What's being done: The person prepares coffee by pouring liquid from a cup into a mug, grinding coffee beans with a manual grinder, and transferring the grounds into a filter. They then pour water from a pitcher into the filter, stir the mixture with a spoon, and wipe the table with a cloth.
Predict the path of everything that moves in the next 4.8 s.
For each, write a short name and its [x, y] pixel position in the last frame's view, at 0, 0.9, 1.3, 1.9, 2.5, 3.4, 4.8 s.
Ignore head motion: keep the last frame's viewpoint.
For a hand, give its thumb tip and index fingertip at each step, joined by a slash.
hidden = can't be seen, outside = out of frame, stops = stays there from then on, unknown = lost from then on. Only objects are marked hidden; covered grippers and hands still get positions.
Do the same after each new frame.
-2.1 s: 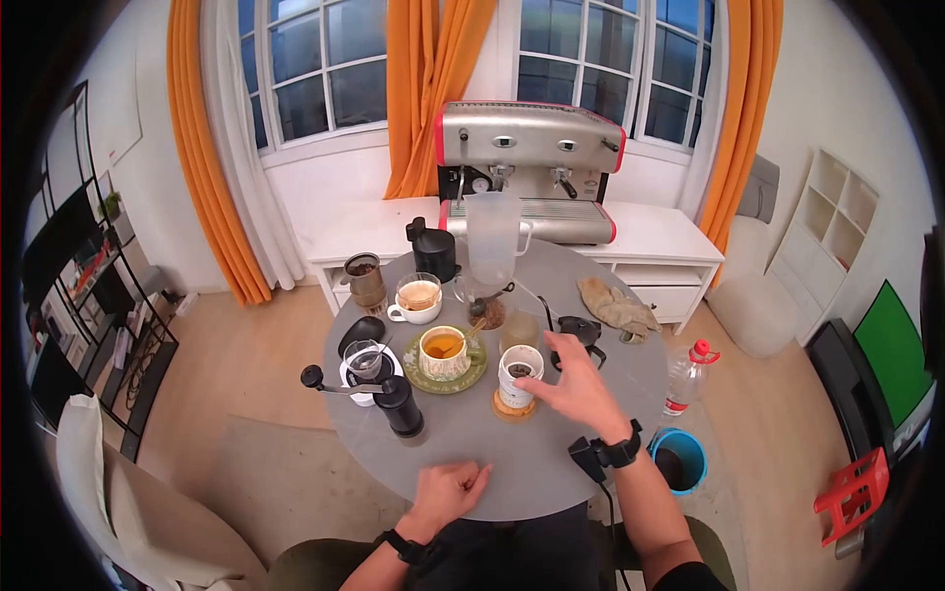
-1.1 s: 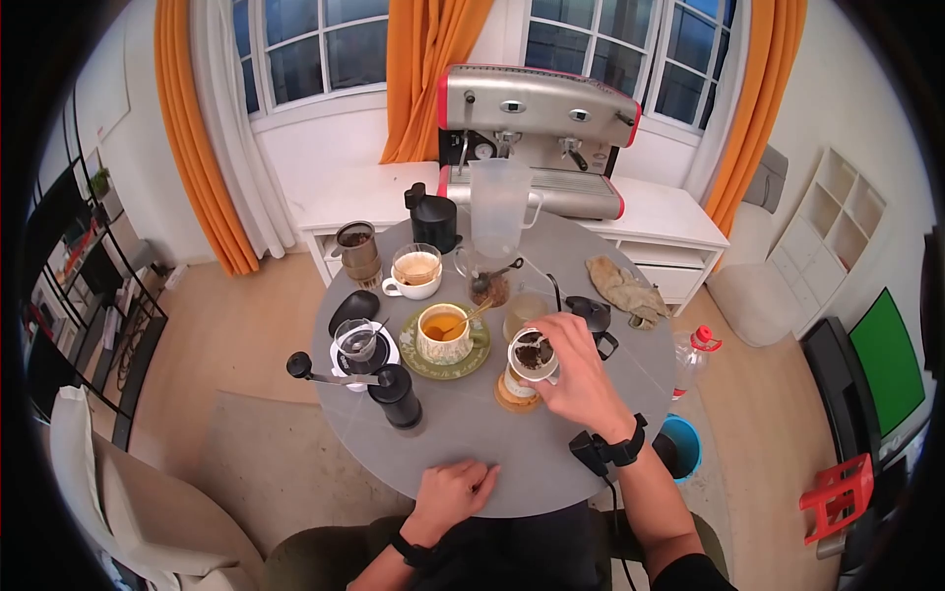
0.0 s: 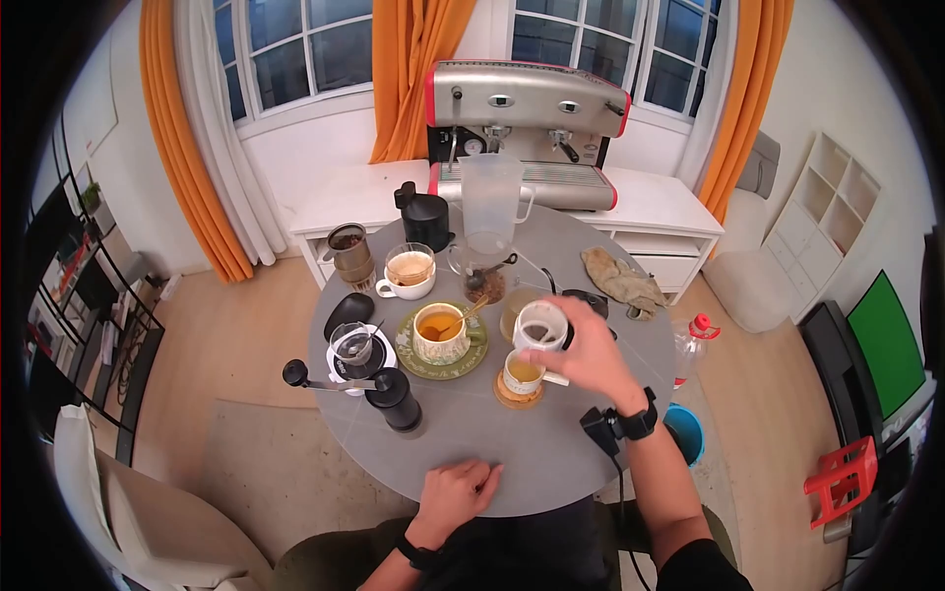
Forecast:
white coffee filter: [540, 327] [527, 288] stops
small white cup with straight handle: [523, 371] [523, 371] [523, 371] [517, 358] [461, 284] [459, 244] [529, 368]
left hand: [499, 470]/[478, 486] [499, 470]/[478, 486] [500, 470]/[479, 486] [528, 460]/[512, 417] [504, 402]/[474, 330] [498, 387]/[470, 314] [501, 467]/[512, 444]
right hand: [526, 353]/[543, 305] [523, 296]/[545, 262] [557, 359]/[565, 381] [543, 365]/[536, 386] [475, 296]/[482, 308] [474, 268]/[491, 268] [555, 375]/[542, 394]

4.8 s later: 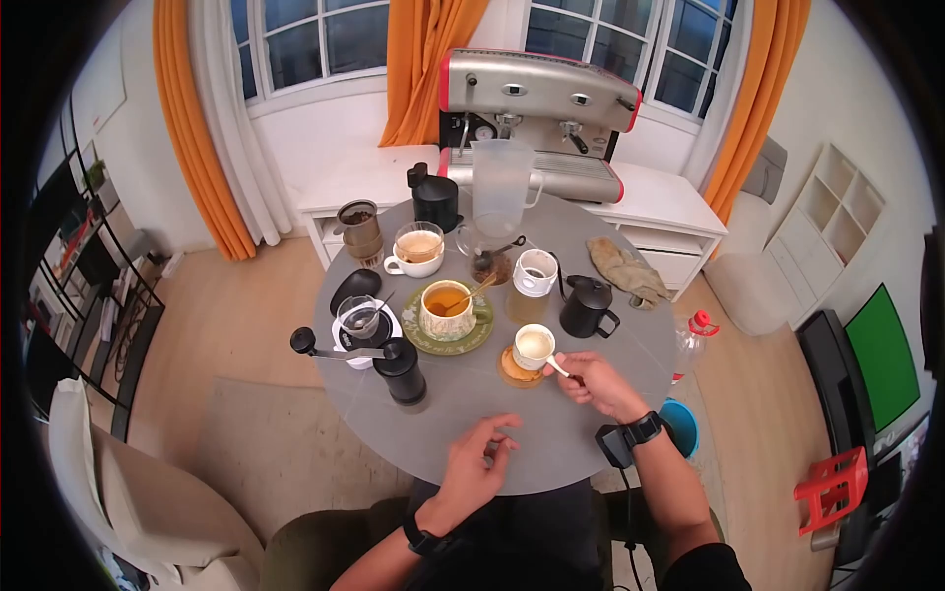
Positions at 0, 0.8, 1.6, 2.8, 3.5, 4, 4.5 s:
black gooseneck kettle: [585, 310] [585, 310] [619, 332] stops
black round kettle lid: [592, 293] [592, 293] [616, 318] [625, 306] [642, 307] [618, 320] [615, 319]
left hand: [503, 444]/[515, 421] [585, 448]/[598, 428] [640, 356]/[587, 310] [645, 350]/[598, 308] [642, 354]/[600, 308] [645, 354]/[597, 307] [640, 348]/[596, 307]
right hand: [559, 356]/[546, 374] [610, 321]/[623, 303] [623, 311]/[627, 297] [633, 296]/[627, 293] [649, 301]/[643, 299] [622, 314]/[626, 308] [618, 314]/[623, 310]

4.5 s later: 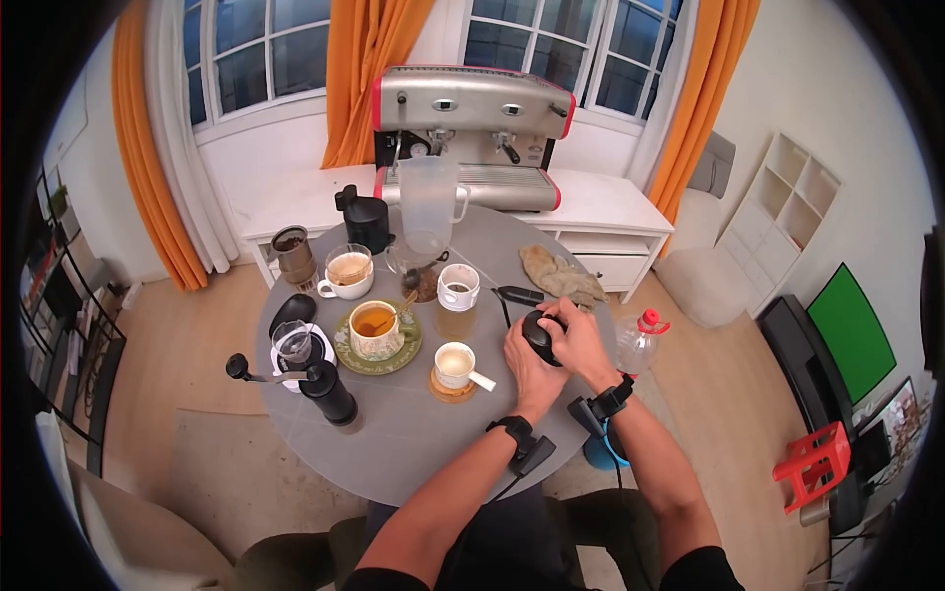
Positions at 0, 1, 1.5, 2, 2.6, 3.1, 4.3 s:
white coffee filter: [458, 285] [455, 287] [454, 330] [450, 342] stops
left hand: [574, 354]/[524, 317] [489, 505]/[503, 497] [383, 473]/[396, 497] [320, 462]/[349, 487] [299, 431]/[284, 409] [319, 367]/[265, 323] [312, 349]/[282, 313]
right hand: [546, 321]/[550, 317] [444, 302]/[470, 250] [448, 352]/[463, 286] [405, 320]/[410, 285] [381, 350]/[358, 344] [306, 326]/[323, 321] [318, 330]/[312, 322]

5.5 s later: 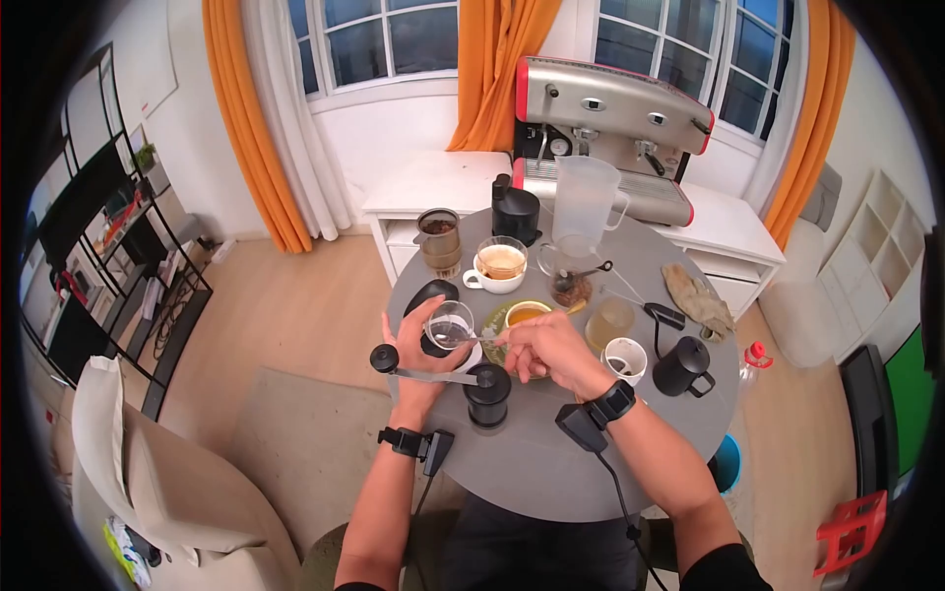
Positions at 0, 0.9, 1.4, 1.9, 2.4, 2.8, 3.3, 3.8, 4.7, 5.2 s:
small metal spoon: [472, 338] [638, 301] [654, 337] [488, 325] [481, 343] [573, 323] [672, 362] [465, 323] hidden hidden
left hand: [473, 344]/[442, 302] [475, 347]/[441, 302] [479, 347]/[448, 300] [484, 347]/[456, 301] [481, 348]/[445, 305] [477, 347]/[435, 311] [470, 349]/[418, 307] [458, 450]/[432, 435] [513, 481]/[499, 470] [643, 500]/[664, 477]
right hand: [510, 335]/[501, 347] [675, 316]/[658, 325] [694, 373]/[686, 363] [515, 337]/[517, 341] [521, 343]/[504, 352] [629, 333]/[607, 341] [690, 388]/[686, 377] [517, 306]/[513, 328] [732, 347]/[737, 339] [709, 377]/[694, 395]

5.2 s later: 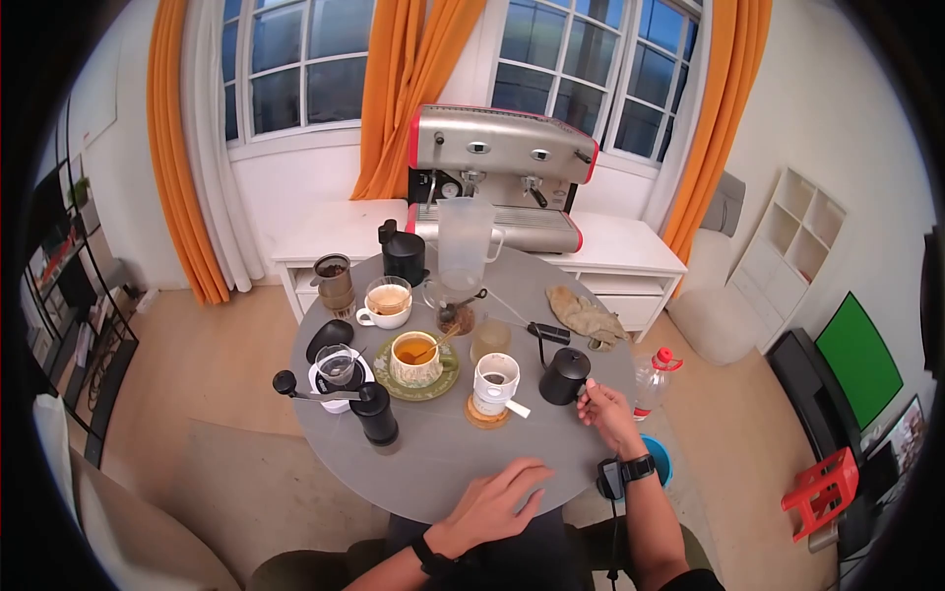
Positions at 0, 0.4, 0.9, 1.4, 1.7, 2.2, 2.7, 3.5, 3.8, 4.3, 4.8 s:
black gooseneck kettle: [564, 378] [596, 375] [598, 387] [589, 371] [586, 363] [586, 357] [581, 355] [586, 361] [588, 356] [596, 367] [589, 386]
black round kettle lid: [570, 362] [602, 360] [598, 369] [579, 359] [572, 352] [566, 347] [561, 345] [562, 352] [567, 346] [578, 358] [581, 372]
left hand: [537, 495]/[551, 471] [578, 464]/[591, 394] [591, 459]/[592, 380] [582, 456]/[574, 375] [581, 451]/[566, 370] [584, 445]/[559, 362] [580, 444]/[553, 360] [585, 452]/[556, 369] [586, 446]/[560, 362] unknown
right hand: [592, 379]/[581, 398] [630, 378]/[634, 401] [638, 376]/[653, 400] [614, 353]/[634, 377] [606, 345]/[640, 365] [599, 341]/[633, 359] [595, 342]/[630, 358] [598, 347]/[631, 361] [603, 343]/[636, 360] [613, 355]/[639, 380] [619, 371]/[637, 399]

